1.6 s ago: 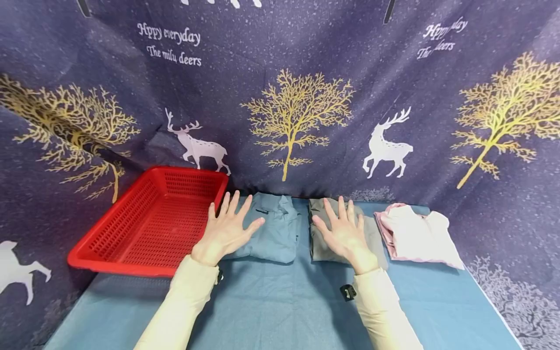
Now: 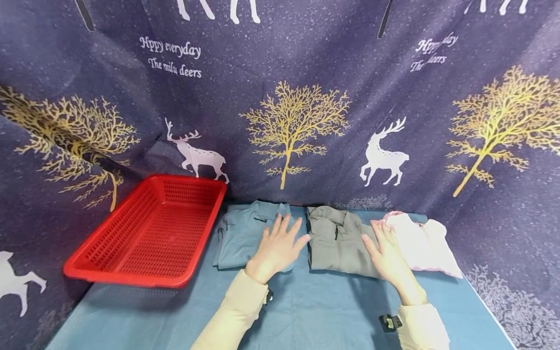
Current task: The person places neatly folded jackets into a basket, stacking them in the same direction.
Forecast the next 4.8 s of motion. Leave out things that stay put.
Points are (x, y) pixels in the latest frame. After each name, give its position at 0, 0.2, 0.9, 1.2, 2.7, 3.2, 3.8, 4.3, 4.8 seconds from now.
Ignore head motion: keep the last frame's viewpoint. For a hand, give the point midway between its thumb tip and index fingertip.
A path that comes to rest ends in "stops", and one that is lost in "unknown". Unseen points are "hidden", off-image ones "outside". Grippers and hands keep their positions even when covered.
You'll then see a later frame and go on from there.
left hand: (303, 228) (314, 231) (350, 246) (364, 252) (408, 246) (395, 239) (397, 240) (400, 244) (401, 238)
right hand: (369, 229) (375, 232) (409, 239) (418, 240) (447, 239) unknown

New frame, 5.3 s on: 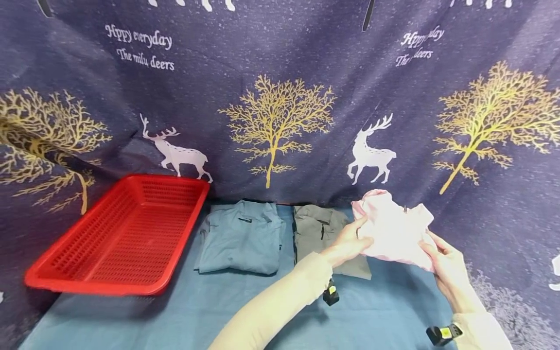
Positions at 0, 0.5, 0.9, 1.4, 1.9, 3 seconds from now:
folded pink jacket: (394, 230) (367, 223) (348, 216) (321, 212) (279, 220) (175, 209)
left hand: (371, 228) (344, 221) (322, 213) (296, 214) (257, 222) (151, 212)
right hand: (421, 237) (395, 227) (375, 217) (347, 211) (309, 220) (205, 215)

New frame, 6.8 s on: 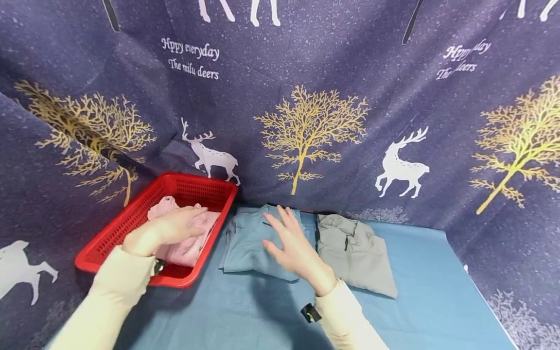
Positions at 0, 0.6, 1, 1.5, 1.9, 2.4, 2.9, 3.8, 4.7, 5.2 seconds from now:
folded gray jacket: (354, 256) (354, 256) (354, 256) (354, 256) (354, 256) (356, 256) (355, 261) (359, 252) (346, 240) (293, 235)
left hand: (204, 222) (259, 227) (290, 235) (318, 236) (327, 242) (336, 253) (335, 253) (338, 243) (324, 228) (279, 225)
right hand: (261, 230) (313, 237) (351, 234) (377, 236) (385, 244) (379, 253) (375, 253) (383, 238) (372, 224) (322, 219)

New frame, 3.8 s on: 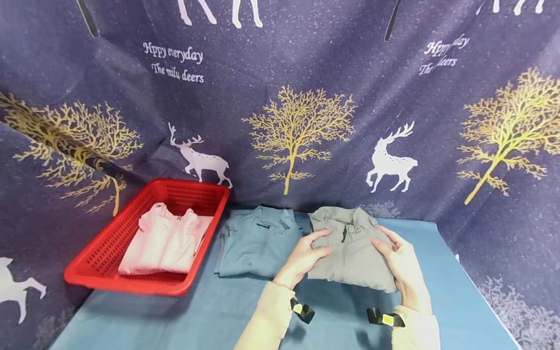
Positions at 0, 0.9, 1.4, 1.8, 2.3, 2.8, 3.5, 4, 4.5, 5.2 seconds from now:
folded gray jacket: (351, 249) (337, 237) (284, 236) (225, 225) (173, 221) (152, 235) (155, 242) stops
left hand: (331, 241) (316, 226) (271, 225) (214, 219) (163, 214) (145, 226) (141, 243) (141, 247) (132, 243) (175, 229)
right hand: (374, 233) (363, 220) (314, 218) (257, 209) (202, 207) (173, 225) (176, 243) (174, 245) (174, 236) (245, 219)

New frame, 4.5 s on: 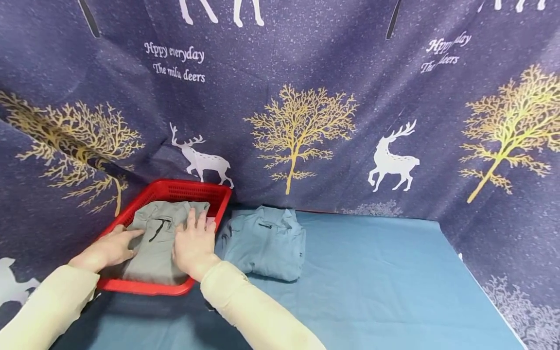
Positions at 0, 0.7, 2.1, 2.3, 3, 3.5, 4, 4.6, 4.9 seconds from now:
folded blue jacket: (264, 243) (264, 243) (264, 243) (263, 244) (263, 246) (263, 245) (269, 238) (265, 233) (245, 234)
left hand: (134, 243) (177, 229) (240, 234) (233, 234) (238, 237) (244, 240) (247, 230) (236, 215) (220, 214)
right hand: (176, 236) (247, 219) (301, 240) (298, 242) (291, 240) (294, 235) (297, 225) (292, 219) (273, 221)

